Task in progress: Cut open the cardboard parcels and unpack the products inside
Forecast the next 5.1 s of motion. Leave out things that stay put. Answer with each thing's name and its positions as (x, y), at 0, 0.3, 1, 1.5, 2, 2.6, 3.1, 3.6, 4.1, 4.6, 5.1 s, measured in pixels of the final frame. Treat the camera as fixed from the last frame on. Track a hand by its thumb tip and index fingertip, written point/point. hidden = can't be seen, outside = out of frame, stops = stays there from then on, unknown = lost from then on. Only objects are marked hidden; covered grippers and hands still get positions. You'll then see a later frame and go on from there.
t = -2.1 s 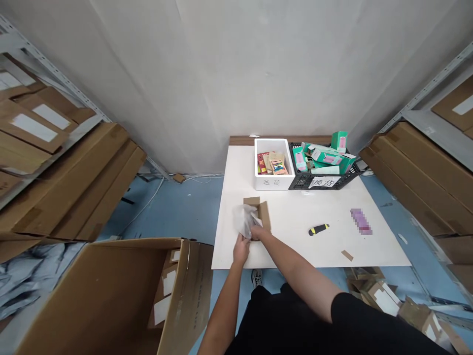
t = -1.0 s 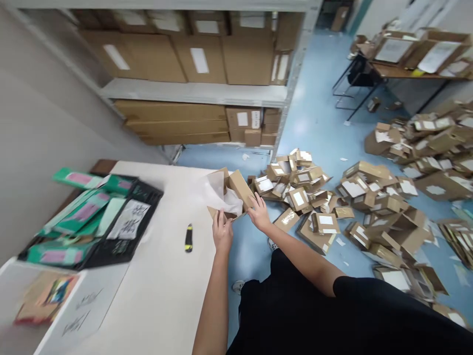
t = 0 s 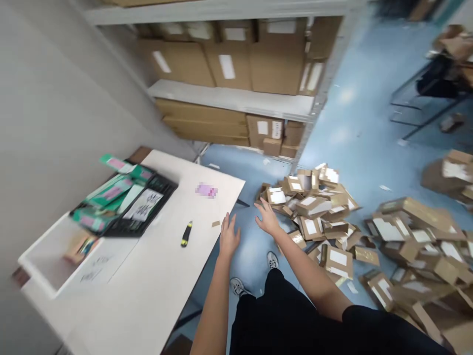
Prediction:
left hand: (239, 228)/(236, 214) (187, 273)/(176, 261) outside outside outside outside outside unknown
right hand: (257, 216)/(255, 204) (203, 246)/(191, 236) outside outside outside outside outside outside outside outside outside

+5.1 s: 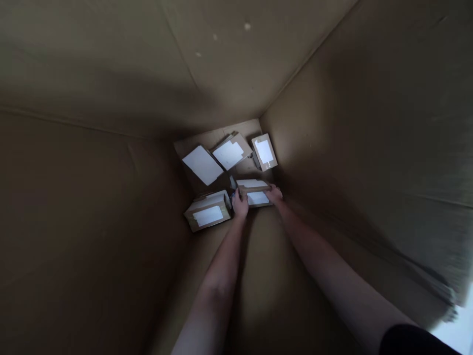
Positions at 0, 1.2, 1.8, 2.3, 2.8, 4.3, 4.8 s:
labelled cardboard parcel with yellowish tape: (256, 195) (229, 206) (212, 212) (214, 236) (214, 236) (214, 236) hidden
cardboard parcel with full white label face: (202, 166) (202, 166) (202, 166) (202, 166) (202, 166) (200, 176) (171, 251)
left hand: (247, 196)/(239, 188) (207, 210)/(204, 202) (195, 203)/(188, 191) (206, 219)/(202, 217) (204, 204)/(202, 197) (194, 168)/(183, 163) (162, 217)/(150, 215)
right hand: (265, 192)/(269, 185) (242, 204)/(240, 201) (225, 199)/(223, 196) (227, 218)/(226, 219) (222, 191)/(221, 179) (216, 180)/(219, 164) (215, 210)/(226, 184)

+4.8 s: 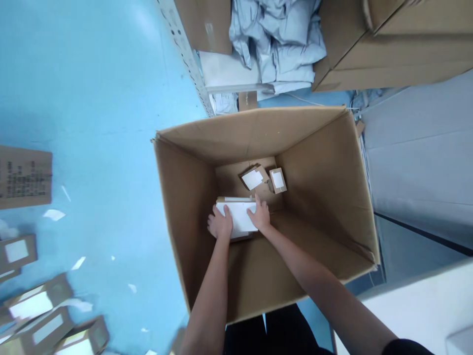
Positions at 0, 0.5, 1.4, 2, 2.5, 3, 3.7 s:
cardboard parcel with full white label face: (238, 217) (237, 249) (235, 329) (235, 329) (235, 329) (235, 329) hidden
wide cardboard parcel with stepped white label: (254, 177) (254, 177) (250, 177) (240, 180) (237, 181) (244, 188) (231, 272)

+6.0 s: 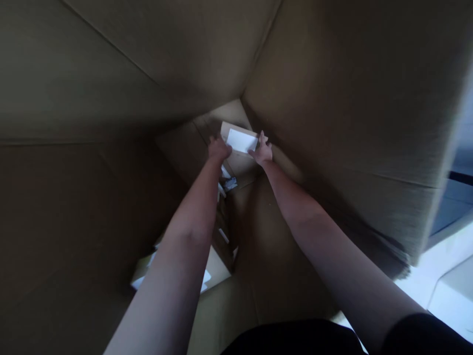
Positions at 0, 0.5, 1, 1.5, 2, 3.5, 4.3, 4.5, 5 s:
small taped cardboard parcel with white label: (241, 140) (263, 118) outside (394, 333) (367, 304) (361, 306) (367, 307) stops
black and yellow utility knife: hidden hidden (353, 314) (353, 314) (353, 314) (379, 322) (386, 339) (370, 352) (379, 350)
left hand: (230, 146)/(222, 136) (214, 166)/(165, 85) unknown
right hand: (249, 150)/(261, 129) (294, 156)/(345, 83) outside outside (358, 341)/(369, 336) (377, 327)/(379, 316) (377, 350)/(388, 330) outside/(369, 345) (382, 351)/(382, 345)

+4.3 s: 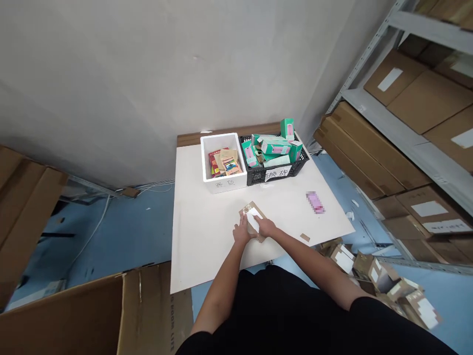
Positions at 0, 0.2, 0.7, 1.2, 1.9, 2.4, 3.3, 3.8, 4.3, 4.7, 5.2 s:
black and yellow utility knife: (259, 221) (271, 234) (278, 219) (280, 218) (276, 219) (278, 232) (282, 218) (287, 225) (283, 226) (285, 230) (284, 212)
left hand: (258, 235)/(246, 213) (257, 235)/(247, 213) (261, 235)/(247, 219) (260, 235)/(257, 220) (257, 231)/(256, 221) (252, 222)/(248, 214) (257, 232)/(258, 215) (266, 234)/(264, 220) (266, 234)/(263, 220) (266, 233)/(262, 221) (265, 234)/(255, 224)
right hand: (259, 234)/(254, 217) (274, 246)/(267, 233) (271, 223)/(280, 213) (276, 214)/(276, 215) (272, 218)/(277, 226) (270, 224)/(273, 230) (273, 223)/(281, 221) (282, 218)/(286, 229) (280, 223)/(282, 232) (282, 228)/(286, 237) (278, 214)/(282, 215)

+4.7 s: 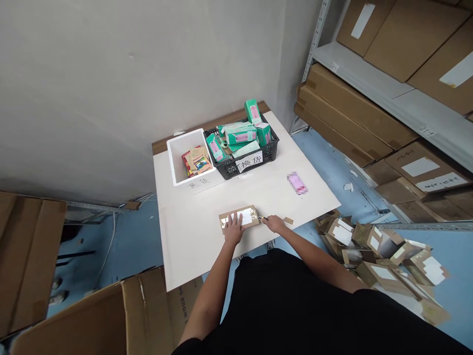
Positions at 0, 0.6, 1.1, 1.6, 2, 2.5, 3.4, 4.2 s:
small taped cardboard parcel with white label: (239, 219) (242, 212) (231, 211) (214, 219) (200, 231) (209, 229) stops
black and yellow utility knife: (264, 220) (262, 201) (252, 209) (229, 223) (221, 238) (218, 225) (229, 240) (237, 213)
left hand: (245, 226)/(242, 214) (243, 227)/(235, 218) (226, 241)/(224, 230) (213, 255)/(213, 237) (186, 242)/(182, 231) (209, 238)/(202, 222) (214, 237)/(205, 222) (211, 234)/(209, 222)
right hand: (260, 218)/(266, 226) (256, 205)/(261, 205) (247, 202)/(248, 205) (221, 218)/(226, 220) (211, 231)/(218, 232) (218, 230)/(216, 218) (234, 249)/(227, 240) (233, 203)/(234, 207)

